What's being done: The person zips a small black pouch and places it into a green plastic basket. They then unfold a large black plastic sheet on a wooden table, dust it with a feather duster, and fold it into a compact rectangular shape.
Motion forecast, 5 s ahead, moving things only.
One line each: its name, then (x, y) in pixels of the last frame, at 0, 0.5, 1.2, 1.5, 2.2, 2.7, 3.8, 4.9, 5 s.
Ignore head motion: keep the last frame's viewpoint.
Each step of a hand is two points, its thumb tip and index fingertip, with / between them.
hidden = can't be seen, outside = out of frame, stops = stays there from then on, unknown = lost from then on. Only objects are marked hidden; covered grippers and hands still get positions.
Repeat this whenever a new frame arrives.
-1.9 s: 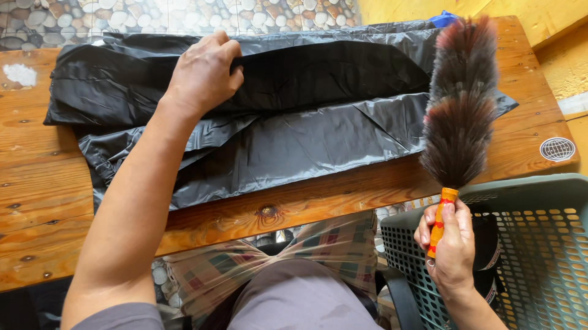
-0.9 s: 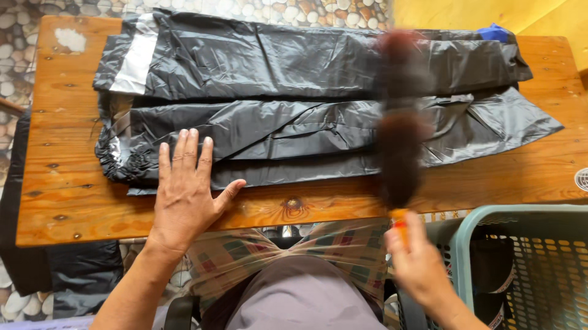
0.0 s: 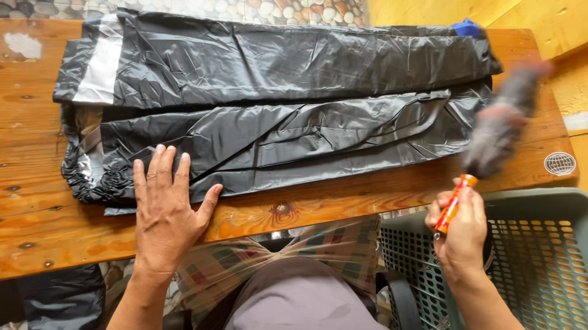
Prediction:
black plastic sheet: (280, 105) (246, 105) (297, 105) (299, 102) (288, 104) (297, 101) (298, 110) (312, 104) (298, 105)
feather duster with orange handle: (492, 147) (307, 133) (428, 130) (290, 181) (463, 141) (490, 141) (386, 147) (278, 122) (253, 148)
left hand: (220, 185)/(186, 156) (202, 182)/(166, 157) (171, 80)/(150, 60) (215, 41)/(209, 14) (225, 33)/(222, 21) (237, 42)/(234, 49) (247, 187)/(251, 180) (194, 203)/(169, 186) (196, 204)/(167, 188)
right hand: (459, 190)/(449, 183) (334, 222)/(326, 202) (401, 196)/(392, 189) (363, 248)/(350, 227) (454, 210)/(442, 202) (469, 208)/(458, 200) (422, 224)/(416, 206) (287, 223)/(286, 197) (281, 236)/(277, 211)

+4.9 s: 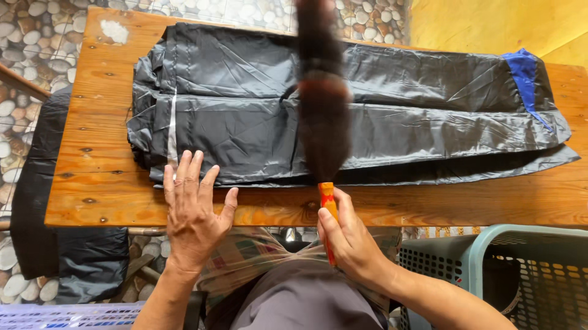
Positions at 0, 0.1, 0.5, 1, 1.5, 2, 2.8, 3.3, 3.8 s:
black plastic sheet: (358, 112) (345, 111) (335, 111) (344, 109) (347, 109) (362, 111) (339, 112) (351, 110) (351, 111)
feather duster with orange handle: (323, 124) (296, 145) (417, 137) (286, 190) (535, 143) (586, 152) (510, 146) (292, 135) outside
left hand: (236, 187)/(217, 168) (238, 189)/(214, 170) (235, 189)/(217, 169) (234, 193)/(214, 172) (247, 184)/(238, 158) (251, 100)/(240, 100) (227, 93)/(206, 57) (200, 90)/(179, 53) (245, 137)/(241, 89)
right hand: (319, 219)/(319, 196) (312, 230)/(309, 208) (429, 212)/(433, 185) (356, 266)/(347, 220) (493, 207)/(490, 194) (526, 224)/(533, 200) (465, 203)/(476, 183) (341, 221)/(335, 183) (543, 218)/(542, 210)

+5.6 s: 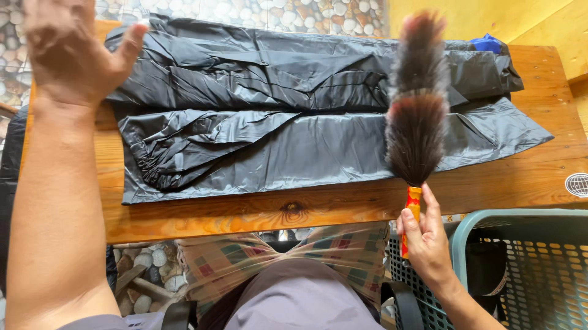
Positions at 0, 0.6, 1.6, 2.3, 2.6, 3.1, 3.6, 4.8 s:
black plastic sheet: (322, 110) (320, 111) (314, 81) (306, 74) (297, 74) (293, 82) (278, 96) (269, 120)
feather duster with orange handle: (416, 133) (473, 136) (565, 130) (432, 124) (555, 102) (542, 100) (537, 113) (537, 113)
right hand: (404, 216)/(421, 183) (441, 198)/(451, 177) (515, 207)/(531, 182) (445, 196)/(452, 172) (534, 149)/(541, 143) (511, 117)/(539, 97) (427, 76)/(434, 60) (445, 80)/(447, 76)

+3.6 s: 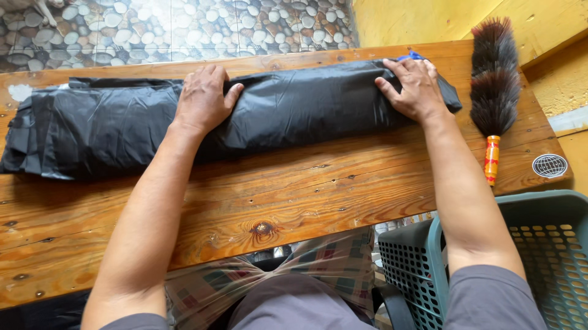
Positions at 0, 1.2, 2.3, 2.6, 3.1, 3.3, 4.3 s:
black plastic sheet: (239, 117) (231, 143) (254, 138) (256, 136) (255, 137) (253, 137) (286, 134)
left hand: (242, 88)/(227, 84) (327, 123)/(324, 92) (26, 73)/(67, 70) (10, 82)/(70, 79) (23, 85)/(77, 77) (28, 83)/(75, 76) (133, 128)/(118, 104)
right hand: (378, 81)/(384, 64) (396, 82)/(398, 78) (469, 64)/(453, 65) (474, 61)/(451, 61) (366, 118)/(369, 91) (367, 120)/(370, 94) (312, 104)/(315, 79)

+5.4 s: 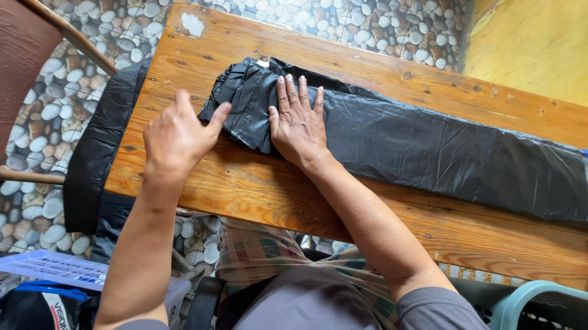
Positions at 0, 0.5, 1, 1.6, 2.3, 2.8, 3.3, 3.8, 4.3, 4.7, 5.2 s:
black plastic sheet: (404, 142) (411, 146) (414, 146) (432, 151) (446, 154) (458, 160) (458, 157) (446, 154) (453, 159) stops
left hand: (229, 108)/(190, 98) (239, 120)/(210, 112) (262, 123)/(237, 99) (276, 142)/(283, 107) (300, 162)/(311, 128) (328, 108)/(321, 80) (332, 118)/(323, 87) (331, 119)/(322, 88) (318, 99)/(313, 66) (285, 101)/(267, 102) (296, 125)/(284, 113)
right hand: (270, 110)/(279, 81) (269, 109)/(284, 82) (271, 108)/(282, 86) (274, 120)/(294, 85) (313, 104)/(321, 83) (315, 107)/(321, 84) (347, 102)/(352, 78) (331, 124)/(339, 94) (329, 128)/(324, 103) (330, 126)/(326, 103) (331, 125)/(328, 101)

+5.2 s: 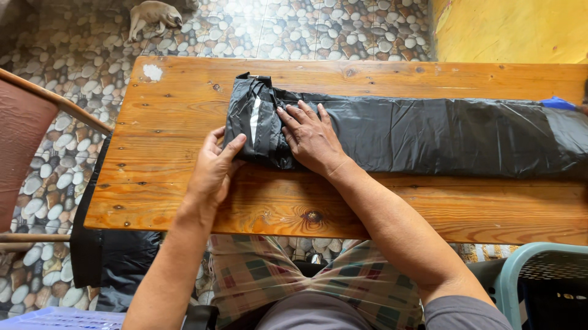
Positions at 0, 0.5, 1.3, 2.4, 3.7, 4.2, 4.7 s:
black plastic sheet: (404, 136) (412, 136) (440, 136) (437, 135) (420, 133) (416, 133) (407, 133)
left hand: (243, 134)/(234, 128) (263, 141)/(242, 124) (295, 156)/(287, 122) (290, 164)/(288, 125) (315, 126)/(308, 103) (289, 100)/(271, 91) (287, 103)/(277, 109)
right hand: (284, 131)/(277, 109) (284, 129)/(286, 108) (309, 119)/(312, 111) (322, 97)/(325, 94) (319, 113)/(328, 94) (317, 112)/(326, 94) (311, 108)/(318, 86)

